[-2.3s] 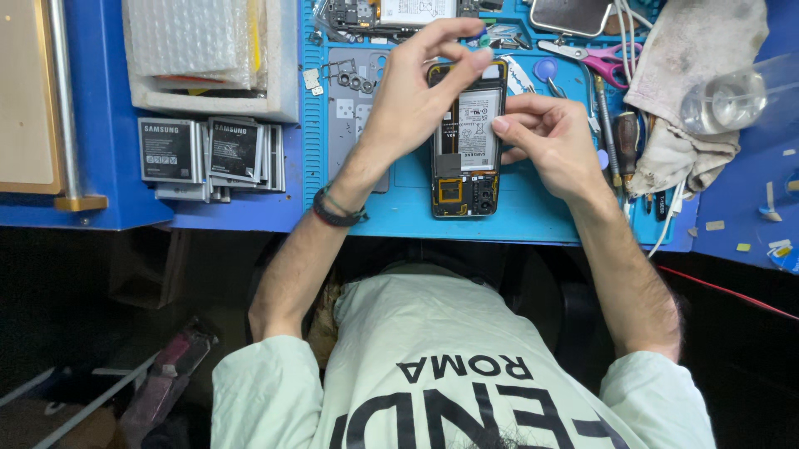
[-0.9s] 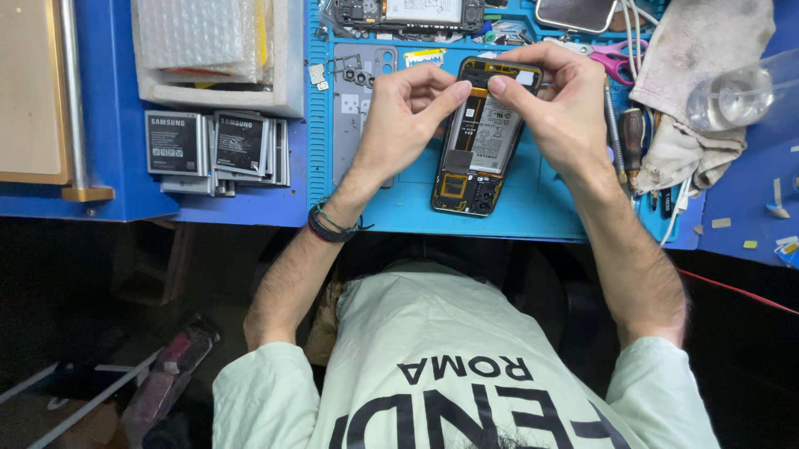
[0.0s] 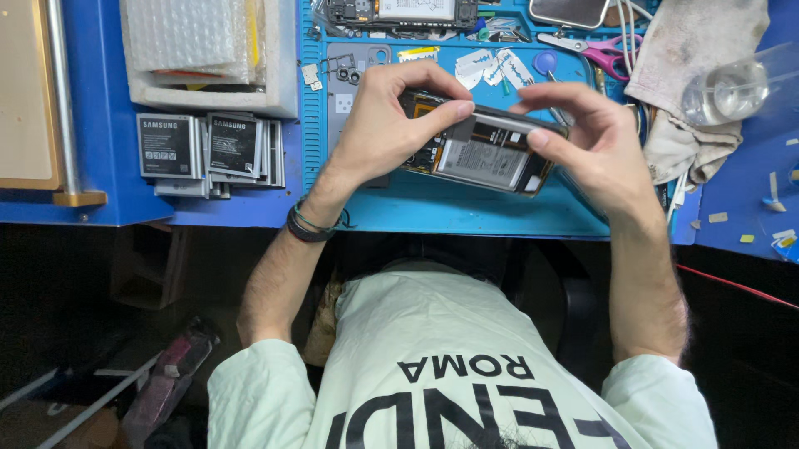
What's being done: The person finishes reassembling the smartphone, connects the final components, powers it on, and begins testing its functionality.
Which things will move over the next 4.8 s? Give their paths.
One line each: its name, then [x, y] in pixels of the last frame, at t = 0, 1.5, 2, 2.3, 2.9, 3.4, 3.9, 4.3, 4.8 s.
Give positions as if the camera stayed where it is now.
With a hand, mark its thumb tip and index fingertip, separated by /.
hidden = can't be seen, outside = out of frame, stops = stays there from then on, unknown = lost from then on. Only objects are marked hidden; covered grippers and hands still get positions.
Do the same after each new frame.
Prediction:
black Samsung smartphone with back cover removed: [479, 146] [475, 121] [478, 119] [478, 119] [479, 121] [470, 120] [474, 124] stops
left hand: [470, 104]/[465, 104] [470, 104]/[482, 40] [471, 90]/[482, 33] [471, 91]/[482, 34] [474, 97]/[486, 41] [459, 94]/[466, 36] [467, 100]/[477, 45] [467, 97]/[472, 41] [474, 96]/[486, 41]
right hand: [530, 136]/[524, 93] [484, 95]/[497, 74] [487, 90]/[501, 74] [487, 92]/[504, 77] [498, 92]/[512, 82] [500, 142]/[499, 110] [507, 106]/[510, 89] [504, 94]/[504, 87] [519, 46]/[517, 51]

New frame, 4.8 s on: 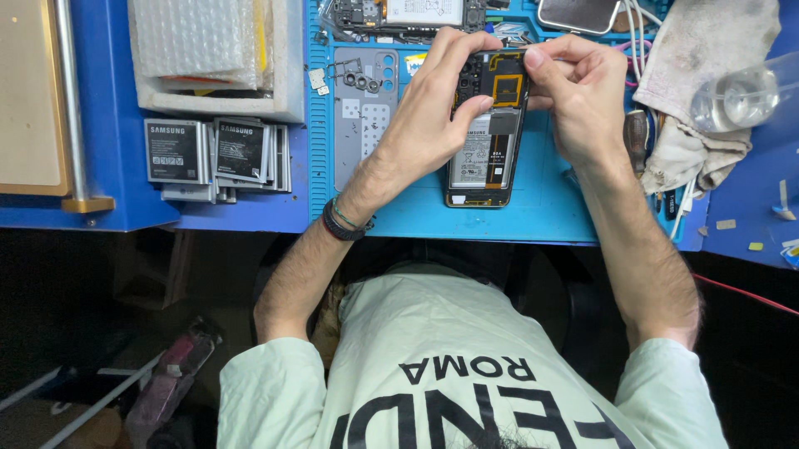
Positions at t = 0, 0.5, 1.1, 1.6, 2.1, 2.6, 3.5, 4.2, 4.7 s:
left hand: [483, 102]/[497, 48] [487, 104]/[471, 20] [467, 103]/[463, 102] [462, 100]/[468, 90] [465, 99]/[463, 99] [458, 74]/[465, 68] [469, 55]/[471, 59] [489, 44]/[485, 61] [484, 41]/[467, 62]
right hand: [529, 52]/[527, 57] [486, 88]/[505, 47] [486, 92]/[510, 47] [488, 88]/[511, 47] [486, 88]/[509, 46] [487, 88]/[509, 48] [483, 87]/[500, 48] [509, 56]/[498, 43] [510, 53]/[502, 48]

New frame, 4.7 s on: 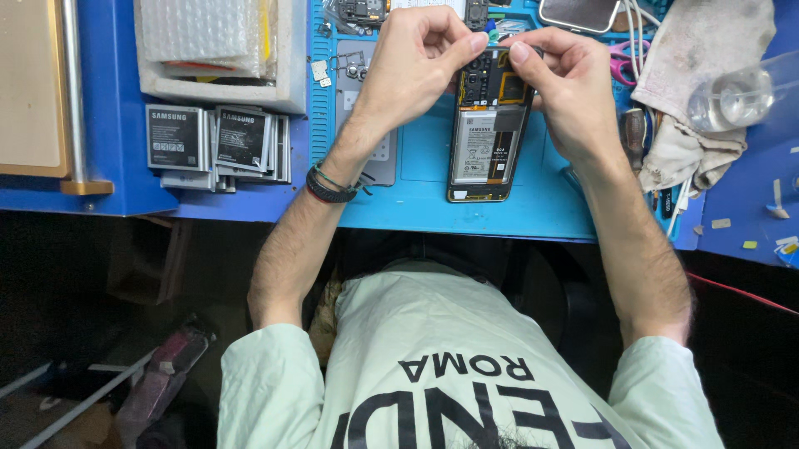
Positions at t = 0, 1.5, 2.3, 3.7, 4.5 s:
black Samsung smartphone with back cover removed: [491, 122] [481, 114] [509, 98] [526, 136] [490, 161]
left hand: [487, 36]/[470, 57] [446, 35]/[465, 52] [470, 100]/[480, 100] [459, 130]/[447, 89] [457, 198]/[455, 121]
right hand: [512, 49]/[505, 45] [522, 59]/[522, 61] [530, 60]/[555, 45] [507, 105]/[507, 68] [480, 182]/[489, 177]

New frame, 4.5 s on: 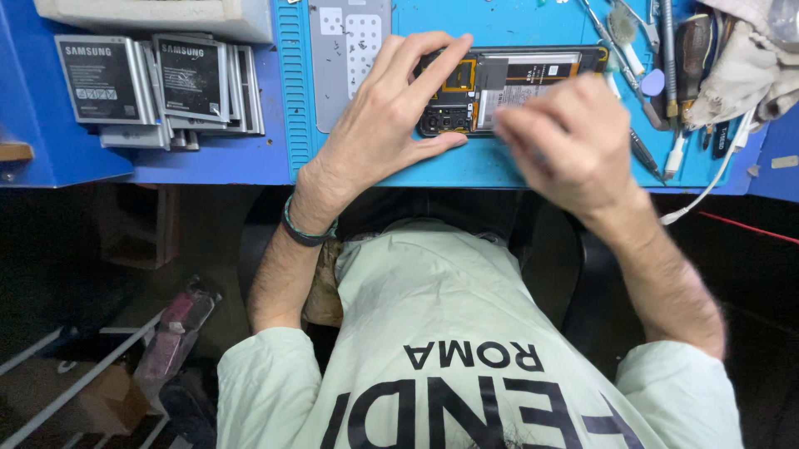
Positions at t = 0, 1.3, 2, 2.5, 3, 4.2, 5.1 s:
left hand: [467, 142]/[465, 36] [466, 145]/[465, 38] [467, 146]/[463, 37] [466, 145]/[462, 40] [467, 145]/[464, 41] [466, 146]/[463, 41] [470, 146]/[455, 13]
right hand: [497, 119]/[508, 112] [473, 131]/[478, 120] [490, 124]/[478, 117] [492, 132]/[475, 116] [482, 142]/[471, 122] [495, 139]/[478, 116] [471, 106]/[481, 34]

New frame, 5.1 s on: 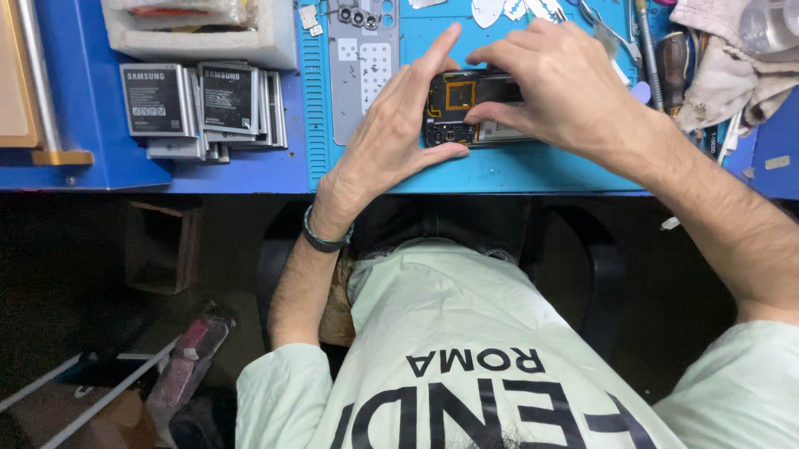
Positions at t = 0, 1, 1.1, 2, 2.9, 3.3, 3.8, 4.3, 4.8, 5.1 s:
black Samsung smartphone with back cover removed: [512, 106] [521, 131] [533, 123] [545, 105] [457, 90] [463, 99] [488, 59] [481, 44] [477, 47] [475, 48]
left hand: [471, 156]/[450, 36] [461, 125]/[461, 120] [444, 116]/[440, 66] [477, 51]/outside [356, 58]/[450, 41] [379, 60]/[468, 63] outside outside outside outside
right hand: [471, 120]/[476, 57] [549, 127]/[562, 120] [563, 124]/[574, 117] [587, 78]/[583, 73] [485, 139]/[505, 65] [470, 135]/[498, 77] [465, 140]/[543, 30] [466, 121]/[534, 15] [461, 124]/[524, 19] [461, 124]/[525, 16]

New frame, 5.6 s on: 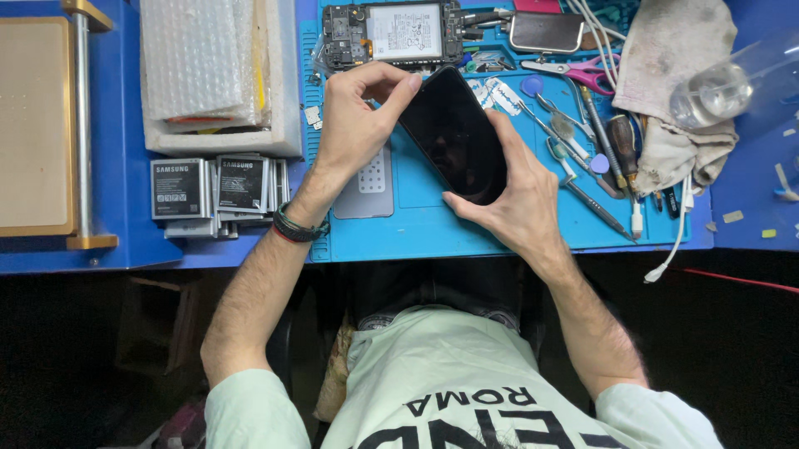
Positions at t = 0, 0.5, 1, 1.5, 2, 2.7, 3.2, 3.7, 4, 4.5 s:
black Samsung smartphone with back cover removed: [453, 136] [452, 138] [452, 137] [449, 141] [453, 144] [452, 149] [452, 151] [452, 150] [453, 149] [458, 155]
left hand: [418, 78]/[419, 92] [418, 76]/[416, 92] [418, 77]/[417, 91] [418, 78]/[418, 96] [419, 80]/[420, 97] [426, 92]/[425, 102] [429, 94]/[429, 92] [429, 97]/[429, 91] [429, 96]/[430, 90] [422, 90]/[427, 88]
right hand: [448, 196]/[490, 110] [447, 199]/[488, 111] [447, 199]/[487, 112] [447, 202]/[481, 115] [446, 201]/[486, 124] [438, 212]/[485, 122] [443, 207]/[479, 117] [442, 207]/[480, 119] [442, 207]/[480, 120] [508, 170]/[527, 138]

